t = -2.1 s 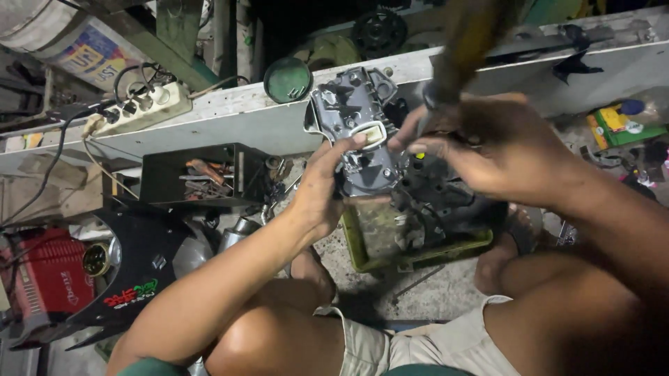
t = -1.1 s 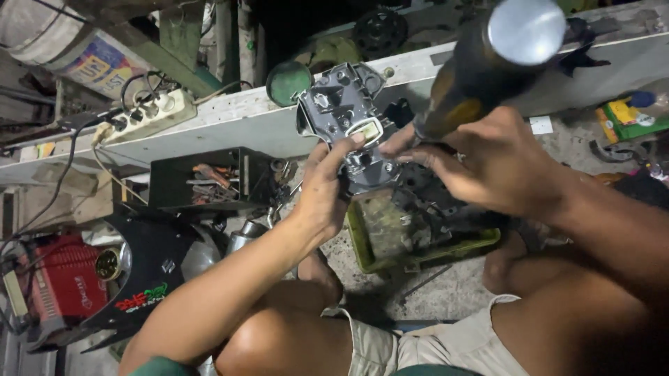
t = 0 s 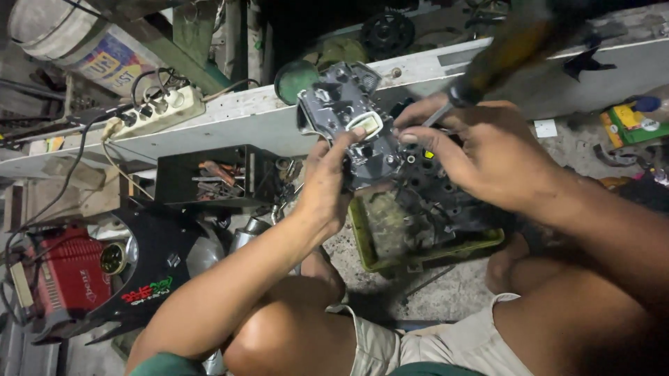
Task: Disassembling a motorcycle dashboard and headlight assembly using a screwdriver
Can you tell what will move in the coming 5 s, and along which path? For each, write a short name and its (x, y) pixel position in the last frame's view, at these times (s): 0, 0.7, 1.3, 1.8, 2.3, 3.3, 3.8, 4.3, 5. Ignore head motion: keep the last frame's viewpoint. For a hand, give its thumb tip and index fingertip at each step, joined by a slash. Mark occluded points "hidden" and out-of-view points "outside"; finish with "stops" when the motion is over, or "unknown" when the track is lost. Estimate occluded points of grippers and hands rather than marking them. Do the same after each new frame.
long screwdriver with black and yellow handle: (462, 96) (437, 109) (455, 149) (467, 178) (412, 192) (423, 185) (471, 194) (476, 222) (485, 242)
yellow and black motorcycle dashboard unit: (349, 125) (363, 146) (355, 146) (357, 141) (307, 128) (279, 156) (305, 206) (317, 230) (322, 244)
left hand: (356, 136)/(358, 137) (364, 150)/(375, 155) (362, 160)/(352, 156) (360, 158)/(353, 150) (331, 159)/(320, 157) (322, 169)/(298, 111) (354, 208)/(303, 139) (316, 200)/(304, 169) (330, 227)/(307, 197)
right hand: (419, 138)/(404, 125) (450, 108)/(439, 55) unknown

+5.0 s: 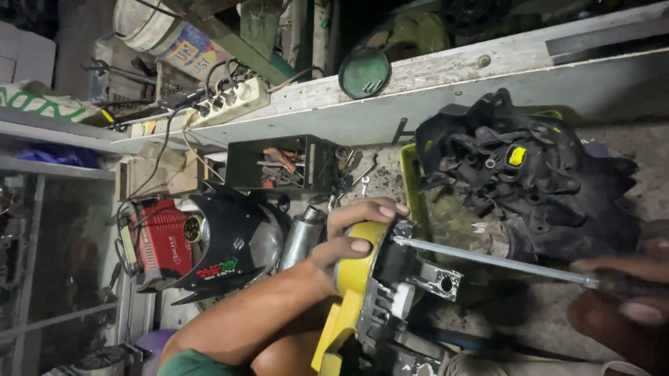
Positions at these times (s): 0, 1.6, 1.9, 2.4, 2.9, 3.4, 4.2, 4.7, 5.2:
long screwdriver with black and yellow handle: (591, 281) hidden hidden (579, 260) (563, 274) (578, 298) (651, 196) (581, 200) (546, 183)
yellow and black motorcycle dashboard unit: (376, 303) (344, 255) (354, 263) (361, 267) (369, 282) (387, 297) (372, 172) (467, 207) (449, 200)
left hand: (388, 277)/(363, 249) (404, 270)/(353, 180) (406, 270)/(366, 184) (401, 265)/(373, 198) (404, 266)/(382, 213) (415, 261)/(402, 220) (417, 213)/(405, 174) (467, 242)/(474, 204) (452, 233)/(447, 187)

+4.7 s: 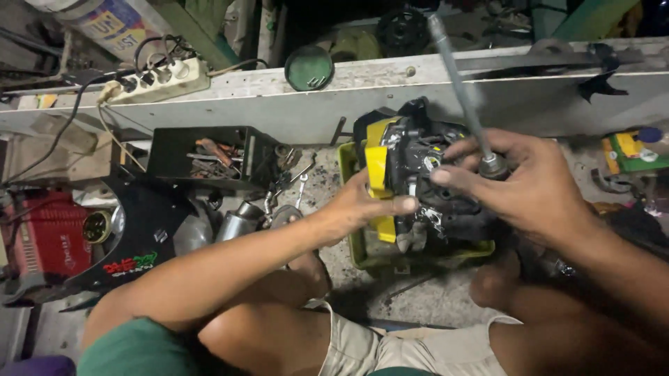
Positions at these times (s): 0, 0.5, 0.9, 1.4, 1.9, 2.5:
long screwdriver with black and yellow handle: (490, 163) (464, 157) (442, 230) (403, 225) (385, 205) (506, 218)
yellow and black motorcycle dashboard unit: (406, 180) (390, 176) (317, 160) (336, 167) (333, 150) (324, 187)
left hand: (407, 206)/(410, 182) (394, 200)/(387, 169) (335, 156)/(317, 161) (344, 166)/(325, 170) (335, 155)/(318, 153) (317, 190)/(324, 188)
right hand: (449, 181)/(452, 160) (444, 173)/(447, 159) (452, 244)/(449, 226) (411, 240)/(406, 222) (391, 230)/(397, 221) (545, 239)/(523, 215)

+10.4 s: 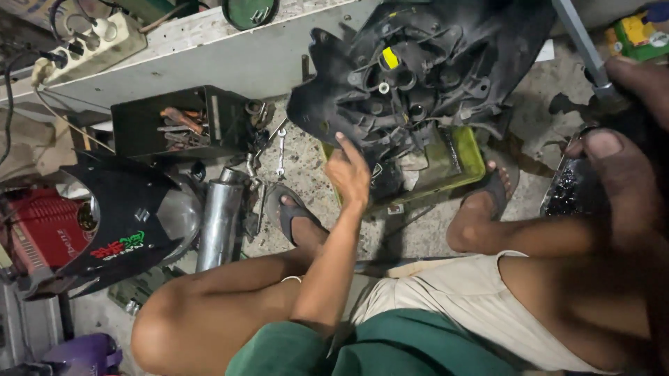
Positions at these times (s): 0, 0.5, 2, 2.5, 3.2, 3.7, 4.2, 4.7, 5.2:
long screwdriver with black and yellow handle: (605, 90) (567, 117) (368, 86) (350, 42) (323, 50) (328, 50) (331, 50) (322, 58) (321, 72)
black motorcycle headlight assembly: (413, 73) (399, 87) (331, 82) (375, 75) (391, 71) (379, 66) (368, 76) (368, 76) (359, 82)
left hand: (340, 138)/(352, 167) (341, 141)/(350, 161) (354, 107)/(350, 80) (356, 83)/(352, 55) (337, 80)/(336, 41) (331, 78)/(322, 29) (289, 76)/(279, 38) (276, 100)/(273, 90) (301, 107)/(301, 105)
right hand: (605, 144)/(614, 74) (581, 167)/(583, 96) (393, 102)/(374, 71) (361, 58)/(357, 12) (339, 61)/(322, 22) (341, 67)/(325, 21) (339, 63)/(322, 8) (333, 70)/(314, 19) (332, 83)/(315, 43)

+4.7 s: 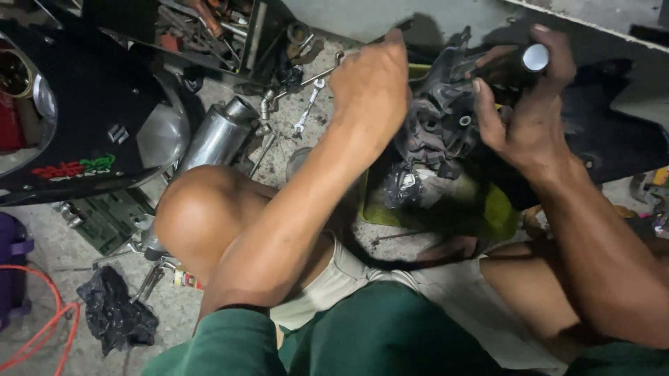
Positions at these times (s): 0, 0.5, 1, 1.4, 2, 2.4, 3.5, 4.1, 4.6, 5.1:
long screwdriver with black and yellow handle: (495, 73) (481, 88) (473, 97) (488, 87) (492, 86) (495, 94) (517, 95) (508, 80) (519, 88) (507, 101)
black motorcycle headlight assembly: (512, 120) (507, 119) (503, 117) (508, 121) (512, 121) (541, 122) (543, 132) (535, 127) (539, 127) (534, 129)
left hand: (383, 69)/(384, 52) (400, 88)/(398, 83) (407, 92)/(405, 90) (408, 100)/(408, 96) (408, 99)/(406, 101) (407, 98)/(408, 102) (402, 102)/(404, 99) (402, 100)/(402, 99) (402, 115)/(401, 104) (402, 109)/(405, 106)
right hand: (484, 84)/(545, 36) (472, 99)/(518, 64) (475, 122)/(494, 78) (485, 97)/(534, 66) (482, 99)/(532, 66) (484, 114)/(515, 71) (506, 114)/(534, 73) (485, 93)/(499, 66) (494, 61)/(512, 91) (468, 85)/(503, 77)

